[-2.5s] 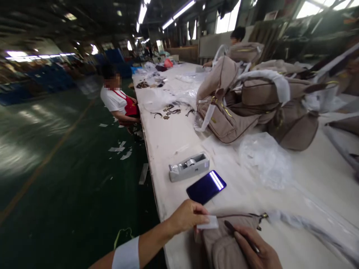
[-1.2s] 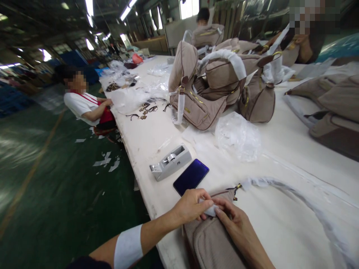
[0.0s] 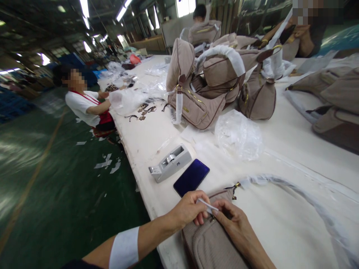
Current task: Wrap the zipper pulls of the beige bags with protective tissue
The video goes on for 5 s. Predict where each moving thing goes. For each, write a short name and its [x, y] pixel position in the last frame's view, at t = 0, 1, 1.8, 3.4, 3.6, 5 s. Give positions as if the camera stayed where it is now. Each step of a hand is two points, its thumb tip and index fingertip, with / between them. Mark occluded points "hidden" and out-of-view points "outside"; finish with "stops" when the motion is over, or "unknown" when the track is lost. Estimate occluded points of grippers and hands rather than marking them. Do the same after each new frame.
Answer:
beige handbag with wrapped handle: [213, 238] [222, 248] outside outside outside outside
white tissue piece: [208, 205] [206, 209] [206, 209] [223, 223] [224, 223] hidden
left hand: [207, 208]/[209, 206] [213, 212]/[211, 207] [216, 218]/[200, 216] [231, 229]/[224, 228] [228, 230]/[224, 230] [228, 230]/[228, 234]
right hand: [213, 209]/[211, 213] [218, 219]/[215, 218] unknown

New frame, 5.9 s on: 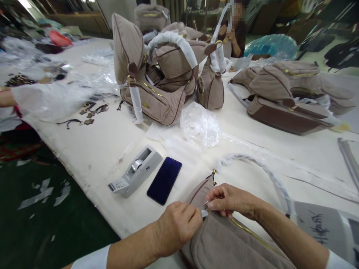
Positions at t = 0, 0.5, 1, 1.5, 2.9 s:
beige handbag with wrapped handle: [230, 243] [228, 238] [225, 233] [223, 234] [230, 240]
white tissue piece: [204, 213] [202, 214] [202, 213] [195, 209] [192, 208]
left hand: [198, 218]/[200, 214] [196, 219]/[194, 226] [195, 218]/[193, 225] [195, 210]/[193, 220] [197, 205]/[192, 212]
right hand: [208, 206]/[207, 205] [210, 185]/[207, 187] [201, 198]/[203, 205] [202, 195]/[203, 201] [200, 211]/[197, 209]

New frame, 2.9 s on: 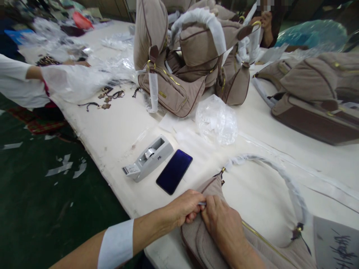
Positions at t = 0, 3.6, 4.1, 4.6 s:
beige handbag with wrapped handle: [241, 243] [253, 211] [261, 197] [281, 258]
white tissue piece: hidden [270, 201] [251, 170] [329, 226]
right hand: [210, 208]/[206, 205] [285, 205]/[282, 202] [260, 165]/[262, 161] [347, 251]/[329, 224]

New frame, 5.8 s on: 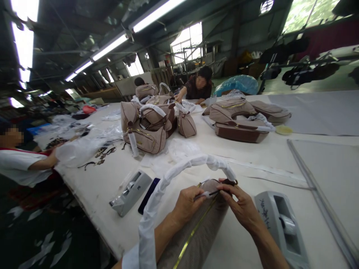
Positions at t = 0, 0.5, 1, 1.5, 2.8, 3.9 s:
beige handbag with wrapped handle: [196, 232] [193, 228] [193, 225] [198, 216] [205, 214] [203, 222]
left hand: [206, 197]/[207, 198] [216, 189]/[221, 188] [210, 186]/[210, 190] [210, 184]/[211, 188] [209, 191]/[213, 193] [214, 191]/[214, 194]
right hand: [222, 191]/[217, 187] [220, 194]/[216, 179] [216, 189]/[212, 177] [213, 184]/[209, 180] [216, 186]/[211, 184] [324, 225]/[313, 217]

